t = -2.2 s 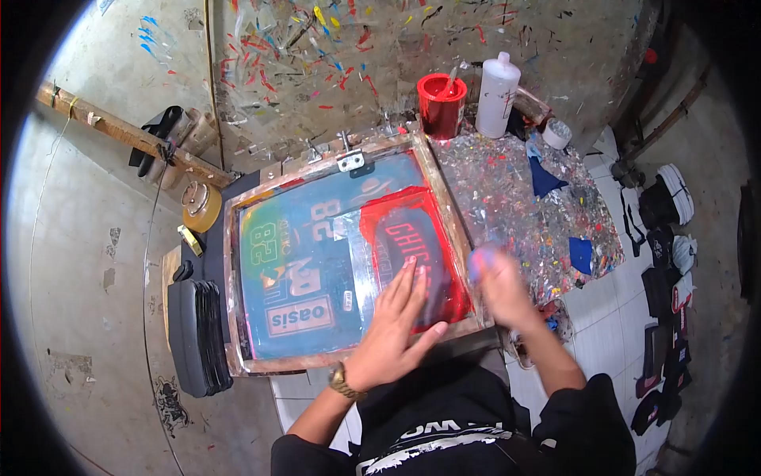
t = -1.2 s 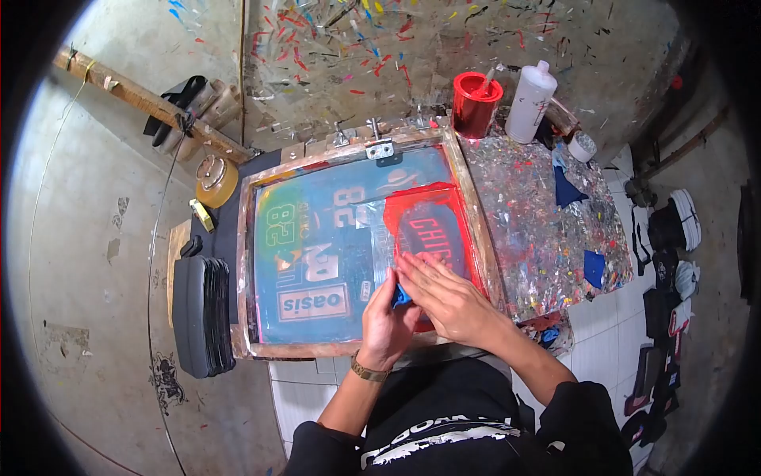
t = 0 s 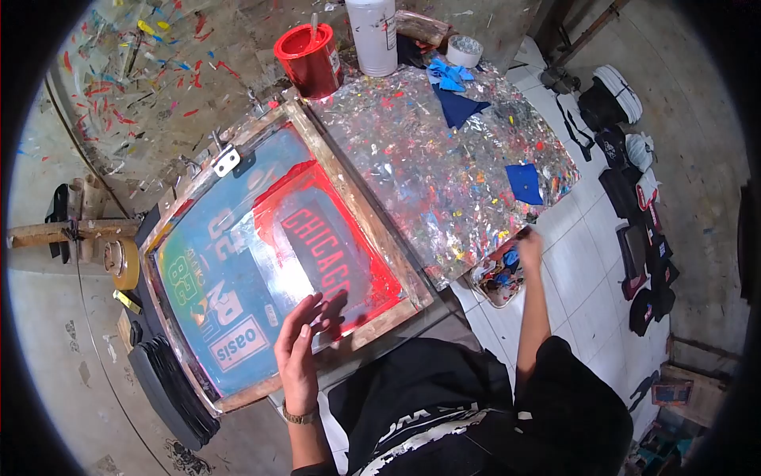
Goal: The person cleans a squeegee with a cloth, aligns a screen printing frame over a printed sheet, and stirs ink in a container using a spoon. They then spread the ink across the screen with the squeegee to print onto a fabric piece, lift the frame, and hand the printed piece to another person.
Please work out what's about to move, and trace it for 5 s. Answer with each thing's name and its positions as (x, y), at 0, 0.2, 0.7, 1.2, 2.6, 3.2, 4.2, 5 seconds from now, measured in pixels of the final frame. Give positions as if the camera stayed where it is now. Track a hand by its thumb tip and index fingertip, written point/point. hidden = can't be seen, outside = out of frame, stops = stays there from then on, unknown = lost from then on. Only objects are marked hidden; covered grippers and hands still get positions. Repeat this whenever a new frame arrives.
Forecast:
navy wiping cloth: hidden hidden hidden hidden (501, 264) (378, 303) hidden (252, 392)
left hand: (306, 324)/(311, 296) (324, 320)/(327, 290) (326, 331)/(326, 299) (367, 327)/(372, 300) (507, 241)/(530, 253) (383, 335)/(369, 277) (363, 430)/(327, 401) (351, 416)/(309, 409)
right hand: (520, 239)/(518, 229) (485, 234)/(482, 225) (486, 254)/(483, 238) (509, 227)/(505, 227) (561, 234)/(539, 232) (395, 316)/(372, 280) (391, 429)/(344, 416) (387, 449)/(326, 437)

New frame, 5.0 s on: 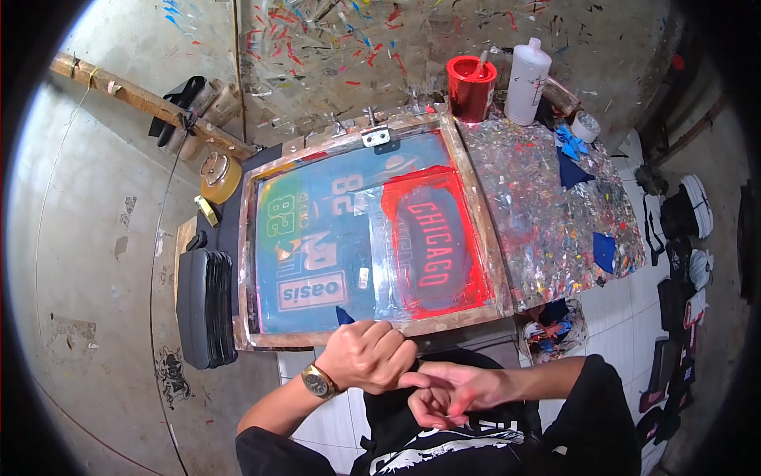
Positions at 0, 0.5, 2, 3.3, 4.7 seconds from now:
navy wiping cloth: (346, 319) (420, 296) (439, 342) (429, 268) (445, 283)
left hand: (428, 374)/(392, 355) (388, 286)/(416, 273) (431, 311)/(429, 325) (435, 275)/(427, 291) (444, 274)/(426, 223)
right hand: (451, 411)/(390, 389) (439, 311)/(443, 258) (436, 325)/(424, 299) (523, 256)/(437, 224) (448, 272)/(434, 256)

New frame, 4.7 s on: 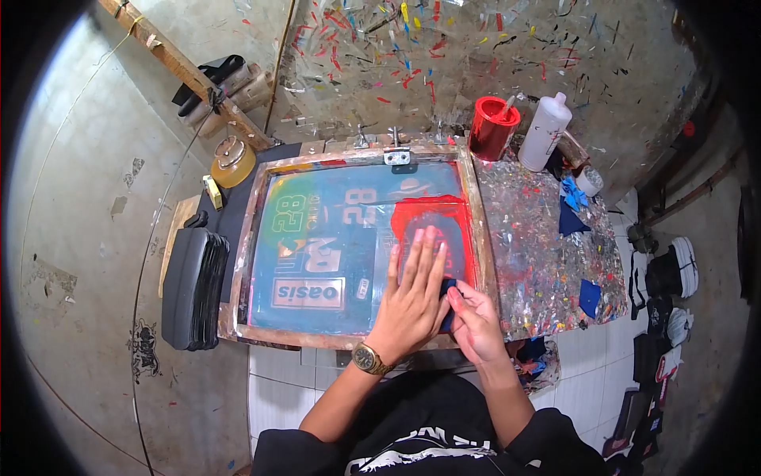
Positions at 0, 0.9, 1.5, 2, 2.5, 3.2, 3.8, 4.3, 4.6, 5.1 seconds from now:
navy wiping cloth: (448, 303) (433, 288) (601, 264) (673, 257) hidden hidden hidden (633, 364) (526, 450) (540, 459)
left hand: (448, 295)/(442, 246) (448, 335)/(455, 314) (331, 299)/(336, 264) (229, 367)/(206, 343) (238, 361)/(216, 341) (195, 394)/(172, 381) (208, 395)/(189, 383) (326, 408)/(342, 396) outside/(330, 469) outside/(351, 464)
right hand: (452, 294)/(441, 278) (437, 291)/(430, 271) (623, 286)/(606, 242) unknown

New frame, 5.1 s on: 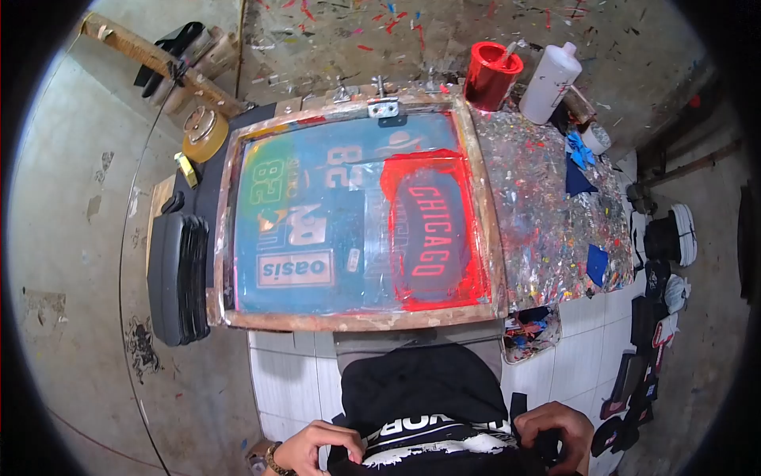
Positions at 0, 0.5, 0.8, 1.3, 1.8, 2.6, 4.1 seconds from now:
navy wiping cloth: (547, 445) (520, 400) (429, 323) (401, 295) (442, 285) (578, 154) (578, 154)
wooden squeegee: (579, 106) (579, 106) (579, 106) (579, 106) (579, 106) (583, 101) (430, 297)
left hand: outside/(356, 459) outside/(347, 473) (388, 278)/(433, 256) (366, 237)/(416, 223) (425, 257)/(462, 240) (399, 335)/(370, 287) (385, 330)/(370, 309)
right hand: (563, 445)/(539, 426) (527, 420)/(505, 416) (457, 348)/(438, 320) (421, 308)/(420, 299) (461, 266)/(450, 278) (577, 125)/(589, 116) (465, 309)/(454, 287)

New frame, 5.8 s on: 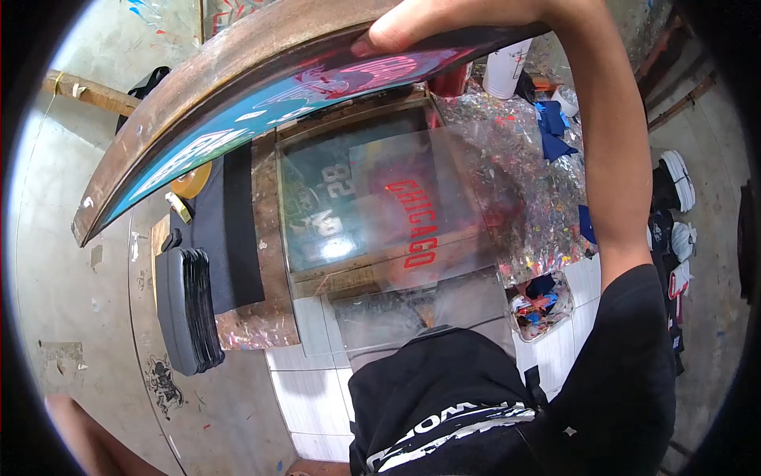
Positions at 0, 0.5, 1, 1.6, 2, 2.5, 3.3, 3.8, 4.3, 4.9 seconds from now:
wooden screen printing frame: hidden hidden (275, 86) (252, 87) (247, 83) (259, 74) (255, 73) (263, 70) (278, 62) (274, 63)
black fabric piece with white CHICAGO print: hidden hidden hidden (169, 318) (168, 313) (180, 304) (185, 284) (363, 245) (413, 218) (415, 220)

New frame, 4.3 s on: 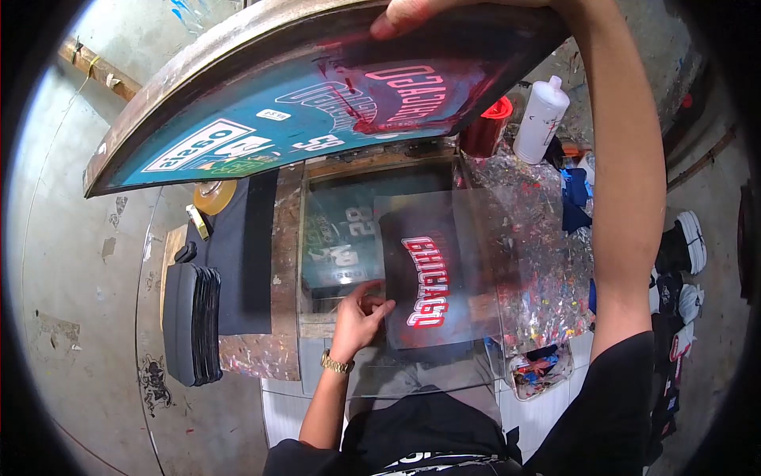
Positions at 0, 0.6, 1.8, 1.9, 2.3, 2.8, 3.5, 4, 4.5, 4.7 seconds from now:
wooden screen printing frame: (315, 107) (316, 107) (320, 111) (320, 111) (319, 111) (312, 109) (308, 107) (305, 97) (300, 92) (291, 100)
clear sheet with red CHICAGO print: (434, 277) (434, 277) (434, 277) (434, 277) (434, 277) (434, 277) (434, 277) (434, 277) (436, 281) (477, 241)
left hand: (391, 303)/(381, 284) (398, 333)/(394, 295) stops
right hand: (361, 26)/outside (367, 42)/outside (373, 50)/(410, 5) (364, 45)/(412, 2) (395, 71)/(405, 3) (371, 37)/outside (352, 17)/outside (344, 9)/outside (388, 14)/outside (401, 20)/outside

